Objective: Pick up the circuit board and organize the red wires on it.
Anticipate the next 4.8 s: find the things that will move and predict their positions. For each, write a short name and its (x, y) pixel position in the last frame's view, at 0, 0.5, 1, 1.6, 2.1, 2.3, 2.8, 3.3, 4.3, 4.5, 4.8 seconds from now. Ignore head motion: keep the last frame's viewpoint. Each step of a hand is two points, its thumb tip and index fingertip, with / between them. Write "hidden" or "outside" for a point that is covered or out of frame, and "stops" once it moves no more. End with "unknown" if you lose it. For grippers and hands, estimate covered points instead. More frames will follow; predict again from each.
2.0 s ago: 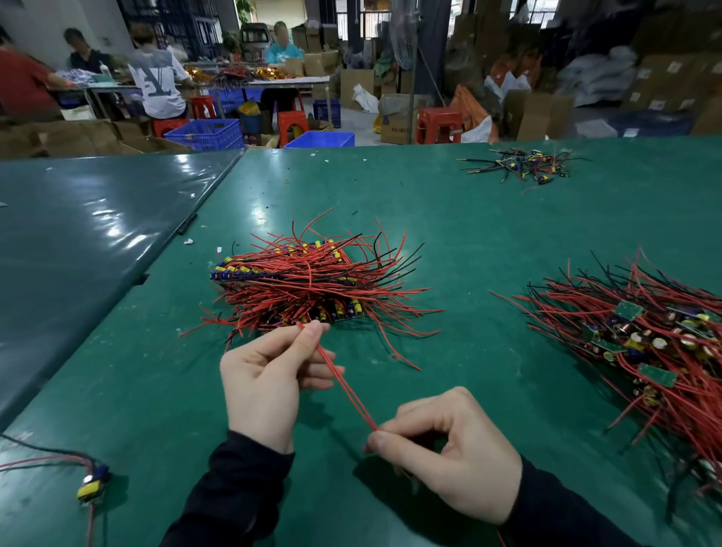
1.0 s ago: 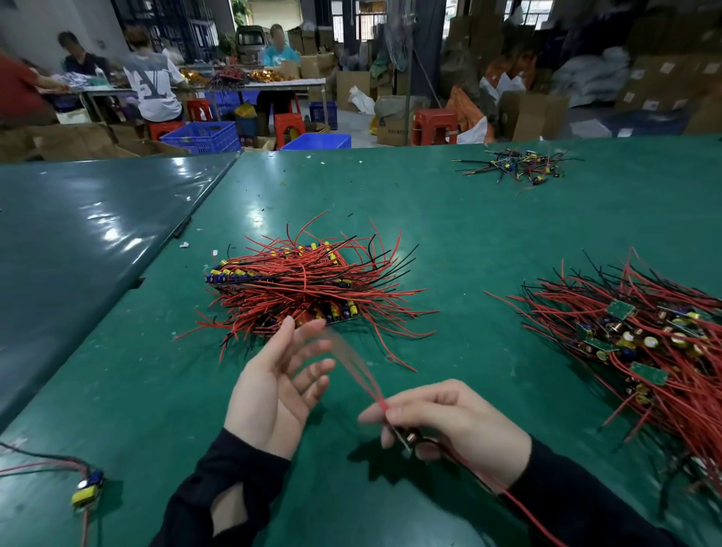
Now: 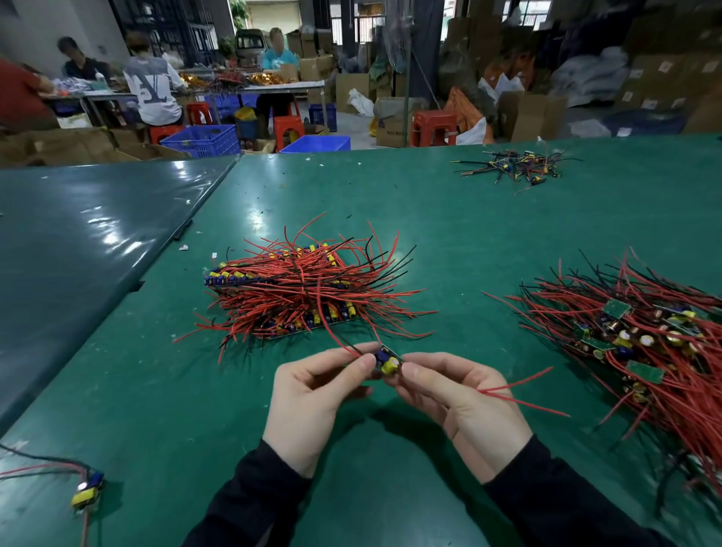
small circuit board with red and black wires: (387, 362) (377, 372) (393, 395) (396, 404) (407, 423) (410, 420) (406, 426) (409, 443) (421, 452) (437, 435) (415, 446)
left hand: (374, 368)/(383, 350) (368, 362)/(370, 359) (383, 381)/(387, 375) (385, 384)/(395, 377) (402, 393)/(403, 382) (397, 386)/(392, 390) (378, 372)/(391, 370) (366, 369)/(384, 353) (348, 350)/(347, 341) (323, 375)/(320, 338) (342, 355)/(341, 349)
right hand: (405, 377)/(399, 369) (391, 389)/(391, 394) (396, 376)/(379, 388) (382, 405)/(376, 413) (384, 401)/(381, 423) (388, 395)/(395, 418) (385, 402)/(390, 424) (371, 408)/(379, 426) (380, 412)/(384, 444) (392, 399)/(400, 429) (377, 409)/(381, 440)

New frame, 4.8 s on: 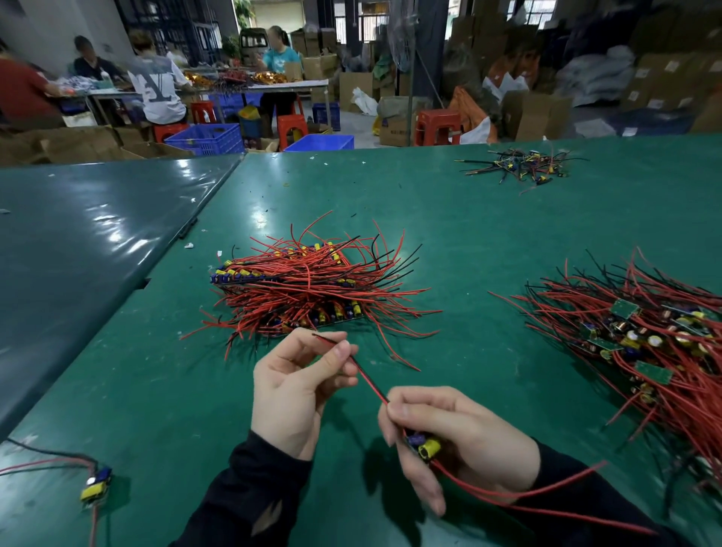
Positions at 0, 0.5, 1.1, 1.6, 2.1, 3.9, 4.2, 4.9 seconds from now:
small circuit board with red and black wires: (423, 444) (447, 430) (428, 433) (421, 439) (423, 428) hidden hidden hidden
left hand: (349, 353)/(348, 347) (341, 337)/(329, 333) (330, 338)/(324, 341) (315, 328)/(324, 341) (328, 342)/(332, 351) unknown
right hand: (385, 407)/(389, 438) (403, 395)/(412, 425) (383, 410)/(394, 436) (384, 406)/(395, 440) (388, 401)/(397, 427) unknown

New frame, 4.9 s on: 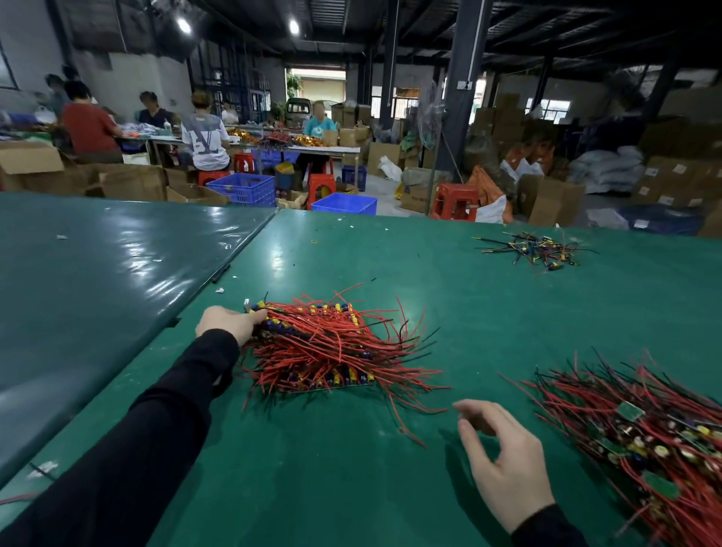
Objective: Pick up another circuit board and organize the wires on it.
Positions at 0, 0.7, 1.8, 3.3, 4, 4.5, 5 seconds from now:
long circuit board strip with many red wires: (316, 330) (333, 310) (401, 497) (405, 508) (407, 515) (404, 511) (408, 507)
left hand: (271, 310)/(248, 337) (302, 262)/(303, 267) (399, 437)/(405, 453) (404, 479)/(402, 482) (401, 455)/(401, 462) (397, 453)/(397, 460) (404, 481)/(405, 491)
right hand: (462, 426)/(453, 414) (477, 416)/(470, 405) (406, 459)/(393, 464) (409, 461)/(402, 491) (415, 464)/(400, 478) (409, 488)/(401, 490) (416, 473)/(406, 482)

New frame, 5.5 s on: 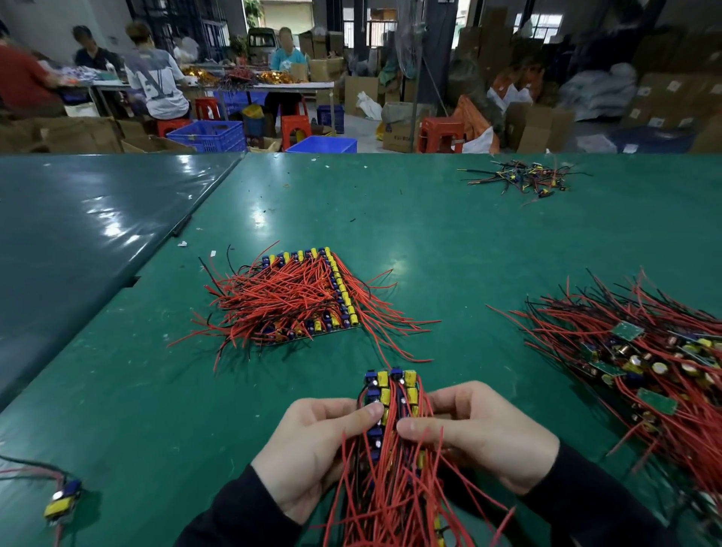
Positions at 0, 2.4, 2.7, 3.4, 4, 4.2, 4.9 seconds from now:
long circuit board strip with many red wires: (396, 445) hidden (390, 439) (382, 476) (383, 484) (382, 487) (388, 477)

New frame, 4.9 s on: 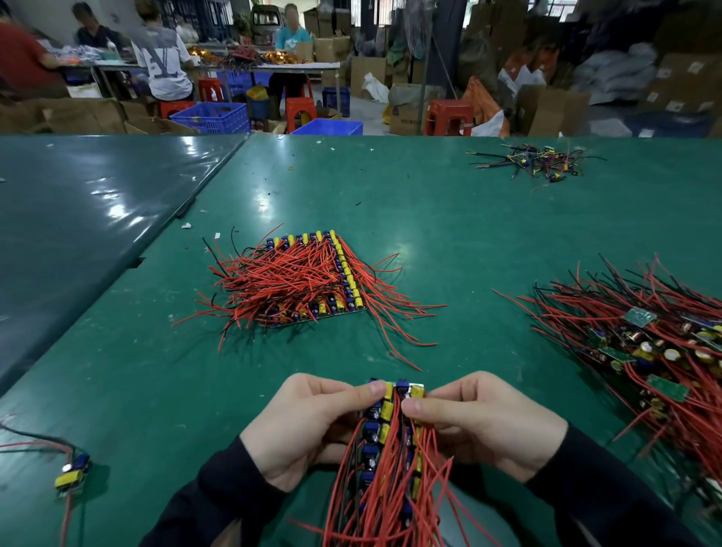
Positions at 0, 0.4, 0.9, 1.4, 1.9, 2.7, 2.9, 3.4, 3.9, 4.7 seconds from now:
long circuit board strip with many red wires: (391, 457) (392, 448) (387, 443) (384, 438) (386, 438) (387, 431) (376, 434) (376, 433) (396, 420) (402, 447)
left hand: (390, 395)/(389, 418) (391, 409)/(383, 399) (386, 401)/(379, 411) (372, 387)/(378, 394) (375, 385)/(384, 393) (372, 355)/(384, 375) (356, 354)/(388, 382) (345, 350)/(384, 388) (361, 359)/(394, 374) (388, 378)/(398, 392)
right hand: (401, 417)/(394, 441) (399, 415)/(401, 447) (396, 404)/(389, 432) (389, 410)/(373, 420) (397, 410)/(381, 415) (391, 393)/(375, 400) (382, 393)/(370, 404) (377, 381)/(366, 392) (402, 370)/(385, 378) (395, 382)/(380, 393)

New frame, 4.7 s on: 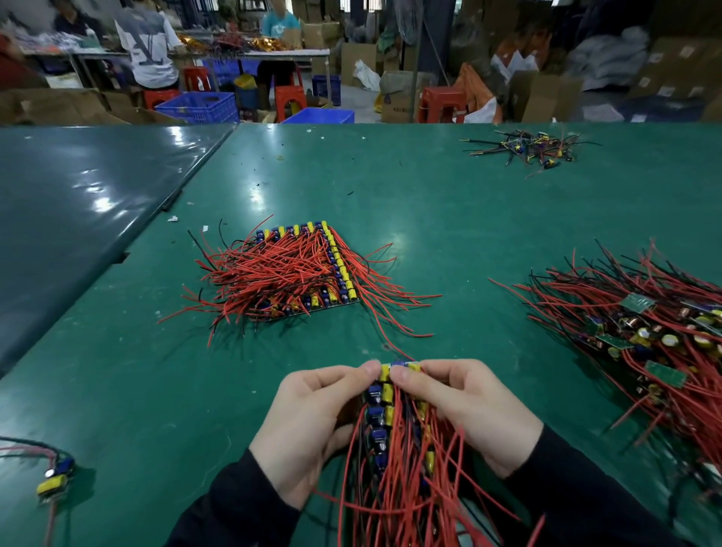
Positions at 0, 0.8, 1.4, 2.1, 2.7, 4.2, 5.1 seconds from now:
long circuit board strip with many red wires: (398, 442) (395, 455) (394, 452) (396, 446) (397, 445) (386, 420) (385, 418)
left hand: (383, 372)/(393, 385) (387, 394)/(391, 402) (384, 396)/(393, 406) (383, 388)/(391, 405) (388, 404)/(390, 385) (383, 371)/(391, 391) (374, 373)/(398, 387)
right hand: (389, 376)/(375, 387) (402, 397)/(393, 408) (405, 393)/(399, 408) (399, 387)/(389, 404) (391, 391)/(389, 437) (390, 381)/(379, 413) (394, 387)/(394, 421)

